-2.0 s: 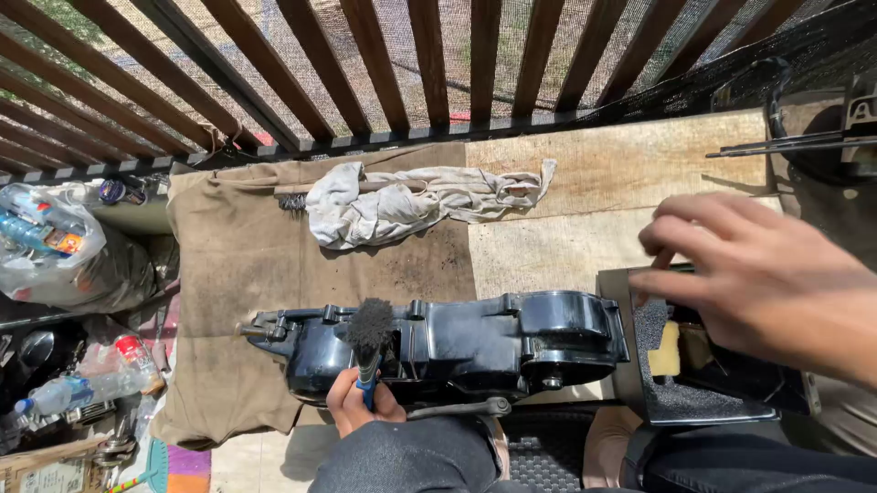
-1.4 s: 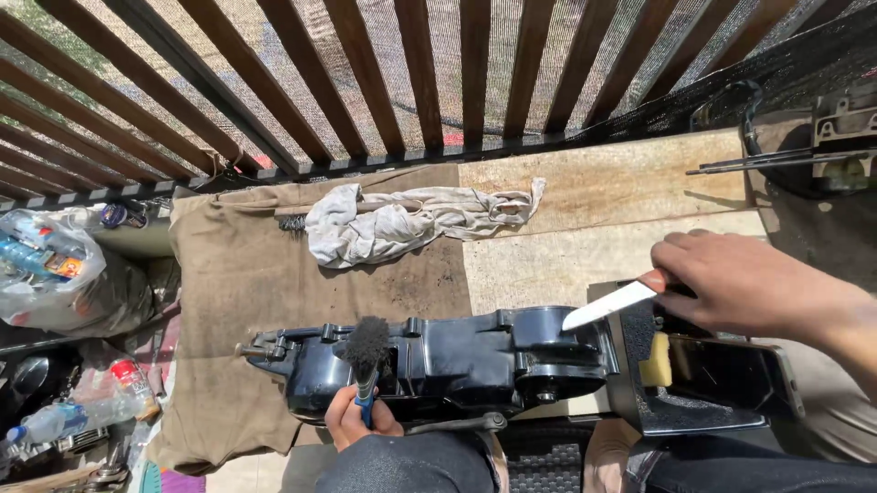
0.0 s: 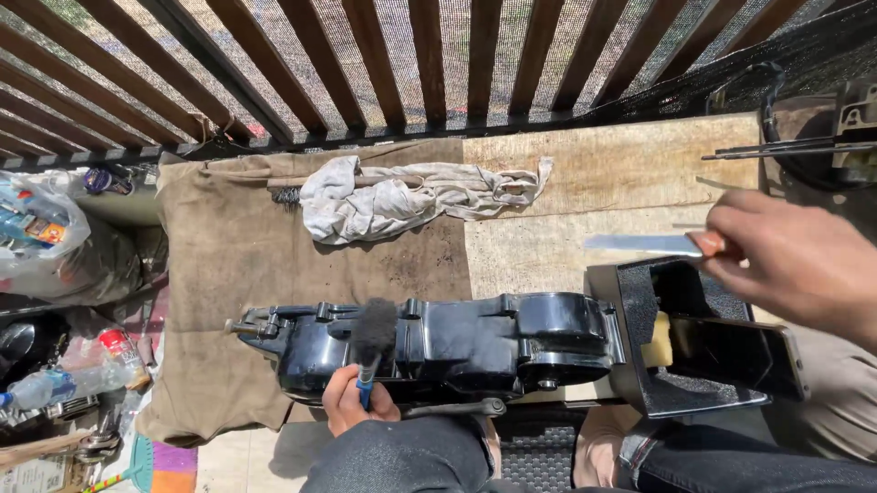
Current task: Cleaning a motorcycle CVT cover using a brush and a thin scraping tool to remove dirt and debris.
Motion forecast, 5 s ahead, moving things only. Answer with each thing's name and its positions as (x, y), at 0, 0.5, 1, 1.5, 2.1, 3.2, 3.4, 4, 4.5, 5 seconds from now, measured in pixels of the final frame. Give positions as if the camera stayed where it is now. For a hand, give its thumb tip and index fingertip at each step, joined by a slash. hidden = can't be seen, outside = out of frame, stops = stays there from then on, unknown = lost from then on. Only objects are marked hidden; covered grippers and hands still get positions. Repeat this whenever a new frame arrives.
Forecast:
black Yamaha CVT cover: (441, 351) (424, 315) (423, 285) (433, 285) (456, 292) (445, 296) stops
blue-handled brush: (367, 362) (422, 274) (421, 216) (433, 210) (452, 232) (489, 269) (520, 233) (578, 206) (554, 204) (533, 202)
thin scraping knife with orange handle: (665, 244) (606, 256) (590, 194) (598, 234) (570, 256) (607, 255) (608, 265) (598, 276) stops
left hand: (373, 386)/(363, 376) (407, 310)/(399, 311) (407, 255)/(399, 264) (422, 239)/(408, 246) (446, 266)/(432, 276) (472, 301)/(463, 289) (496, 270)/(497, 253) (559, 211)/(559, 201) (495, 195)/(495, 195) (509, 191)/(511, 189)
right hand: (703, 249)/(736, 250) (624, 311)/(655, 278) (607, 216)/(660, 207) (617, 240)/(638, 223) (589, 274)/(602, 268) (643, 276)/(646, 263) (650, 275)/(646, 263) (632, 281)/(630, 271) (644, 287)/(634, 275) (634, 284)/(628, 276)

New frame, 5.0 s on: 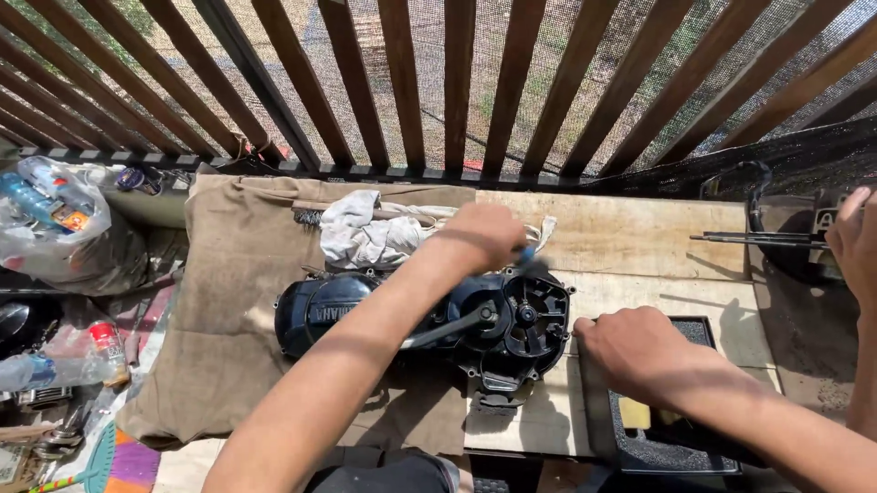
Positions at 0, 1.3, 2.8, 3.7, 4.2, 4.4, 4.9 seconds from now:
black Yamaha CVT cover: (432, 323) (420, 305) (421, 292) stops
blue-handled brush: (525, 256) (422, 275) stops
thin scraping knife with orange handle: (570, 333) (544, 247) (559, 245) (555, 254) stops
left hand: (505, 243)/(506, 242) (409, 302)/(392, 310) (412, 314)/(395, 326) stops
right hand: (604, 343)/(600, 335) (562, 231)/(564, 226) (593, 236)/(582, 228) (577, 248)/(577, 240) stops

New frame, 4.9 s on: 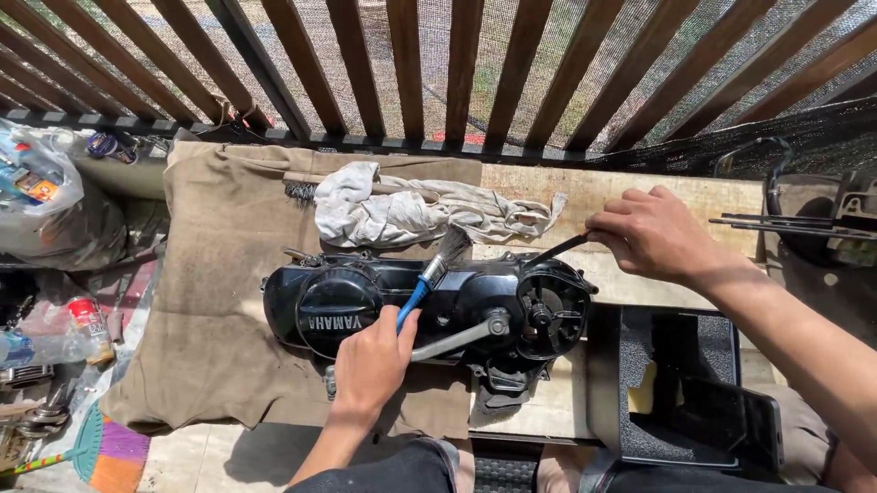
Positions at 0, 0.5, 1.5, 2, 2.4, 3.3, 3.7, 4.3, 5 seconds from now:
black Yamaha CVT cover: (432, 310) (432, 310) (433, 310) (434, 310) (432, 310) (432, 311) (427, 322) (429, 331) (430, 333)
blue-handled brush: (430, 275) (430, 276) (430, 275) (430, 275) (430, 277) (430, 278) (412, 299) (410, 321) (409, 324)
thin scraping knife with orange handle: (565, 246) (569, 249) (570, 250) (559, 242) (561, 234) (559, 239) (561, 260) (561, 289) (566, 298)
left hand: (415, 318)/(396, 329) (415, 318)/(396, 331) (416, 317)/(395, 328) (415, 317)/(394, 330) (415, 319)/(394, 333) (415, 322)/(394, 336) (402, 341)/(385, 348) (398, 361)/(382, 359) (398, 363)/(380, 361)
right hand: (600, 243)/(595, 228) (597, 244)/(595, 234) (601, 246)/(600, 237) (593, 227)/(577, 223) (591, 222)/(580, 219) (575, 227)/(576, 222) (594, 244)/(582, 238) (614, 272)/(565, 262) (624, 287)/(578, 278)

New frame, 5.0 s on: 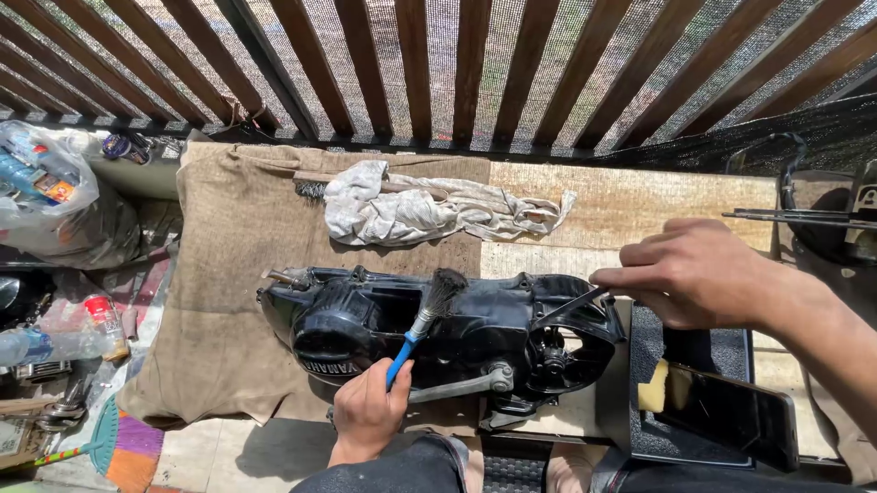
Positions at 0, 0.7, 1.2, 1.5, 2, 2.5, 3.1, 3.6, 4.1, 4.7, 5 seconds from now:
right hand: (637, 291)/(591, 281) (633, 305)/(599, 292) (644, 314)/(611, 305) (656, 298)/(608, 286) (631, 301)/(601, 282) (644, 293)/(606, 284) (631, 285)/(579, 285) (621, 274)/(606, 283) (637, 268)/(581, 271) (630, 289)/(609, 283) (625, 295)/(617, 285)

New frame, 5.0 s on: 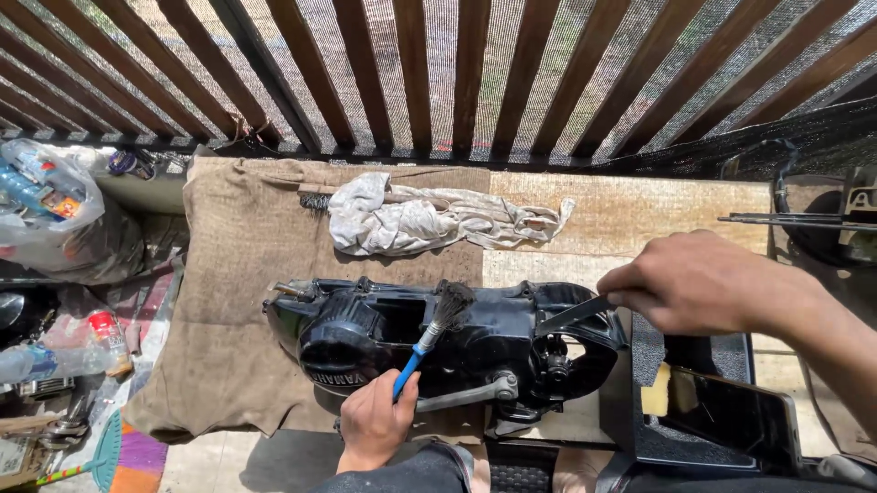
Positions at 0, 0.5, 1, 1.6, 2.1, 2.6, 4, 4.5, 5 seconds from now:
thin scraping knife with orange handle: (581, 311) (594, 304) (595, 297) (593, 288) (588, 298) hidden (589, 337) (607, 312) (578, 272)
right hand: (628, 300)/(619, 290) (643, 293)/(631, 289) (636, 285)/(626, 283) (633, 280)/(624, 280) (635, 274)/(625, 279) (651, 343)/(635, 316) (683, 346)/(619, 317) (666, 312)/(626, 302) (605, 288)/(615, 274)

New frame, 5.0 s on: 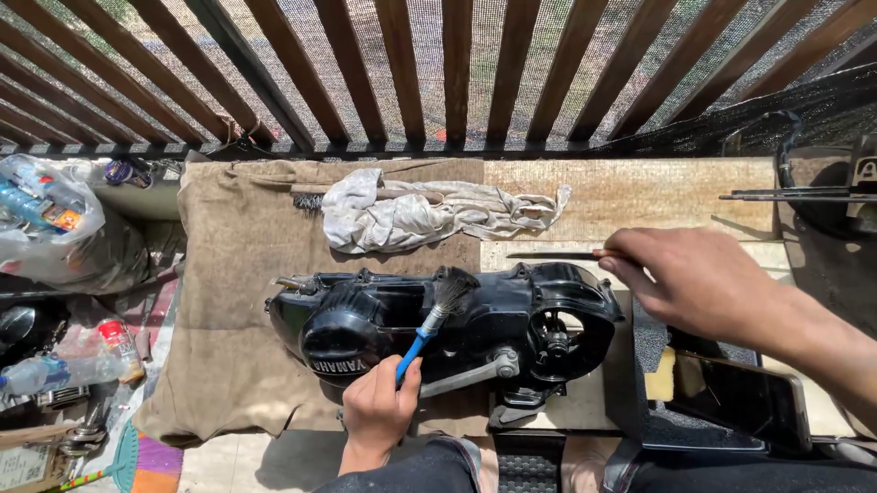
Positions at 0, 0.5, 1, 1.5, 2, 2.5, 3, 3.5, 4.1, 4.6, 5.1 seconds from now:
black Yamaha CVT cover: (444, 329) (443, 311) (450, 306) stops
blue-handled brush: (428, 326) (439, 272) (347, 259) (372, 325) (253, 336) (263, 323) (274, 291) (305, 276) (423, 258) (510, 296) (413, 289)
thin scraping knife with orange handle: (573, 255) (571, 247) (576, 236) (568, 246) (577, 249) (594, 238) (599, 253) (591, 242) (607, 236) (602, 227) (599, 247)
left hand: (416, 359)/(401, 361) (424, 300)/(408, 306) (328, 269)/(297, 293) (360, 332)/(323, 343) (245, 354)/(237, 371) (257, 331)/(221, 350) (268, 299)/(235, 312) (298, 291)/(274, 303) (417, 274)/(392, 264) (482, 298)/(446, 298) (384, 298)/(363, 309)
right hand: (600, 270)/(610, 255) (604, 269)/(612, 252) (619, 257)/(628, 248) (603, 266)/(615, 254) (615, 265)/(624, 258) (629, 254)/(631, 242) (630, 260)/(635, 246) (625, 256)/(636, 244) (641, 257)/(649, 248) (645, 257)/(652, 246) (638, 273)/(638, 259)

